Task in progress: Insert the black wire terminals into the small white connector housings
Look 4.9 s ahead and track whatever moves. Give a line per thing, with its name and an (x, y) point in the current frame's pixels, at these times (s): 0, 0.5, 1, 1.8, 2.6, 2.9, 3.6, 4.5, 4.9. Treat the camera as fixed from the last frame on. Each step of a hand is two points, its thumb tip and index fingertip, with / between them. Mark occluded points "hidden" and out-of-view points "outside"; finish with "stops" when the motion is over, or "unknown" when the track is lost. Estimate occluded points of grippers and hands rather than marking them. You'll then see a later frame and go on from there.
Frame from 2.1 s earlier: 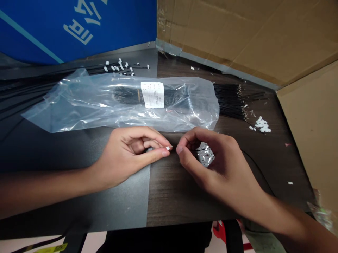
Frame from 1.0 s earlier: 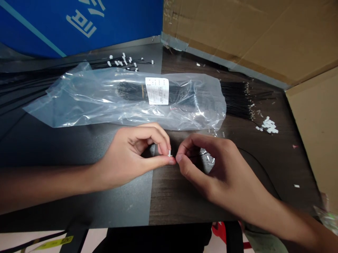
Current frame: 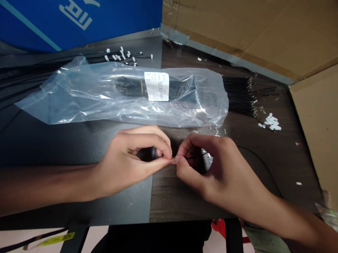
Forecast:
thin black wire: (254, 153) (253, 153) (256, 153) (255, 154) (254, 155) (253, 156) (257, 157) (260, 158) (186, 115)
small white connector housing: (172, 157) (173, 155) (173, 151) (173, 150) (174, 153) (172, 154) (172, 155) (170, 151) hidden
left hand: (173, 156)/(171, 163) (174, 156)/(172, 161) (172, 154)/(174, 158) (172, 155)/(177, 149) (173, 157)/(179, 158) (173, 157)/(177, 159) (174, 158)/(179, 159) (172, 156)/(176, 155) unknown
right hand: (179, 163)/(181, 169) (179, 160)/(179, 166) (180, 158)/(181, 164) (179, 155)/(180, 163) (178, 156)/(181, 164) (176, 157)/(180, 165) (175, 158)/(179, 164) (177, 155)/(176, 161) (194, 152)/(188, 139)

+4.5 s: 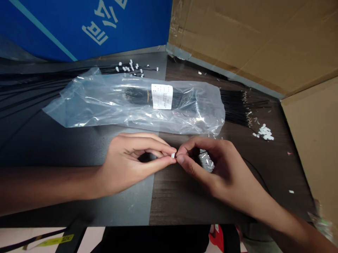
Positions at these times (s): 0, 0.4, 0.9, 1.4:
thin black wire: (250, 164) (189, 125) hidden hidden
small white connector housing: (173, 155) (117, 58) hidden hidden
left hand: (174, 160)/(179, 159) (132, 72)/(130, 68) unknown
right hand: (179, 160)/(178, 165) (194, 157)/(189, 145) (187, 167)/(177, 158) (217, 125)/(209, 126)

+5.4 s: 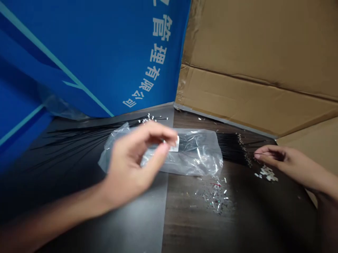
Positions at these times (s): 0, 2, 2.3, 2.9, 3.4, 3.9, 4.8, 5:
thin black wire: (260, 154) hidden hidden hidden (271, 221) (272, 219) (222, 191) (222, 191)
small white connector housing: hidden hidden (195, 179) (188, 178) (190, 182) (192, 182) hidden hidden
left hand: (169, 143)/(179, 137) (194, 196)/(194, 187) (192, 186)/(195, 181) (190, 184)/(186, 183) (192, 185)/(193, 185) (193, 187)/(193, 186) (191, 181)/(191, 180) (192, 181)/(192, 180)
right hand: (252, 157)/(256, 158) (219, 188)/(207, 180) (197, 182)/(193, 172) (198, 186)/(194, 186) (197, 185)/(194, 188) (198, 185)/(195, 188) (203, 182)/(201, 188) (202, 183)/(199, 189)

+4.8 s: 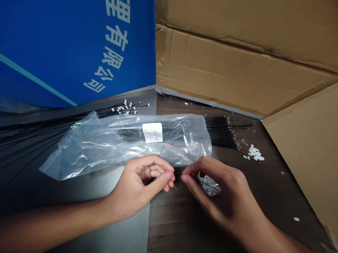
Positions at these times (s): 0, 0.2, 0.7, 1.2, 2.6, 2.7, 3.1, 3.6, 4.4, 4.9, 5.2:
thin black wire: (210, 186) (210, 185) (211, 184) hidden (209, 185) (211, 184) (212, 185) (213, 185) (211, 192) stops
left hand: (174, 177)/(173, 176) (175, 177)/(174, 176) (175, 175)/(171, 175) (175, 179)/(174, 179) (178, 182)/(177, 182) (176, 179)/(176, 180) (178, 181)/(177, 179) (179, 184)/(179, 180) (180, 185)/(178, 187) (180, 186)/(179, 185) (180, 186)/(179, 188)
right hand: (188, 177)/(185, 185) (187, 178)/(184, 186) (189, 178)/(185, 184) (186, 179)/(192, 198) (184, 182)/(177, 189) (184, 181)/(178, 187) (185, 181)/(179, 187) (186, 181)/(182, 187) (183, 187)/(180, 195) (185, 188)/(184, 195) (183, 188)/(181, 194)

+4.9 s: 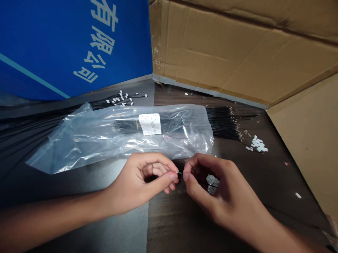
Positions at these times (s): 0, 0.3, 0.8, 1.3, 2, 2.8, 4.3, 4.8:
left hand: (179, 179)/(178, 177) (179, 179)/(178, 180) (178, 174)/(183, 166) (181, 178)/(183, 171) (178, 177)/(185, 170) (178, 176)/(177, 177) (178, 176)/(180, 177) (177, 176)/(181, 177)
right hand: (184, 180)/(182, 187) (182, 181)/(180, 186) (176, 173)/(181, 175) (183, 177)/(184, 185) (180, 173)/(182, 183) (180, 177)/(181, 184) (179, 184)/(184, 186) (181, 185)/(185, 189)

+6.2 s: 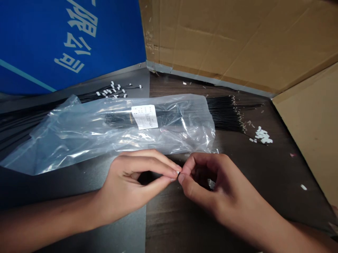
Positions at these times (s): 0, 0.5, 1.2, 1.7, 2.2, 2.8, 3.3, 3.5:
thin black wire: (210, 185) (209, 185) (209, 188) (208, 188) (209, 185) (139, 138) hidden hidden
left hand: (175, 173)/(183, 181) (174, 176)/(182, 173) (174, 183)/(182, 178) (172, 182)/(180, 178) (173, 176)/(177, 172) unknown
right hand: (179, 184)/(185, 189) (178, 185)/(185, 190) (180, 193)/(190, 196) (177, 192)/(186, 193) (172, 181)/(179, 186) (177, 196)/(168, 179) (231, 133)/(220, 133) (269, 120)/(261, 126)

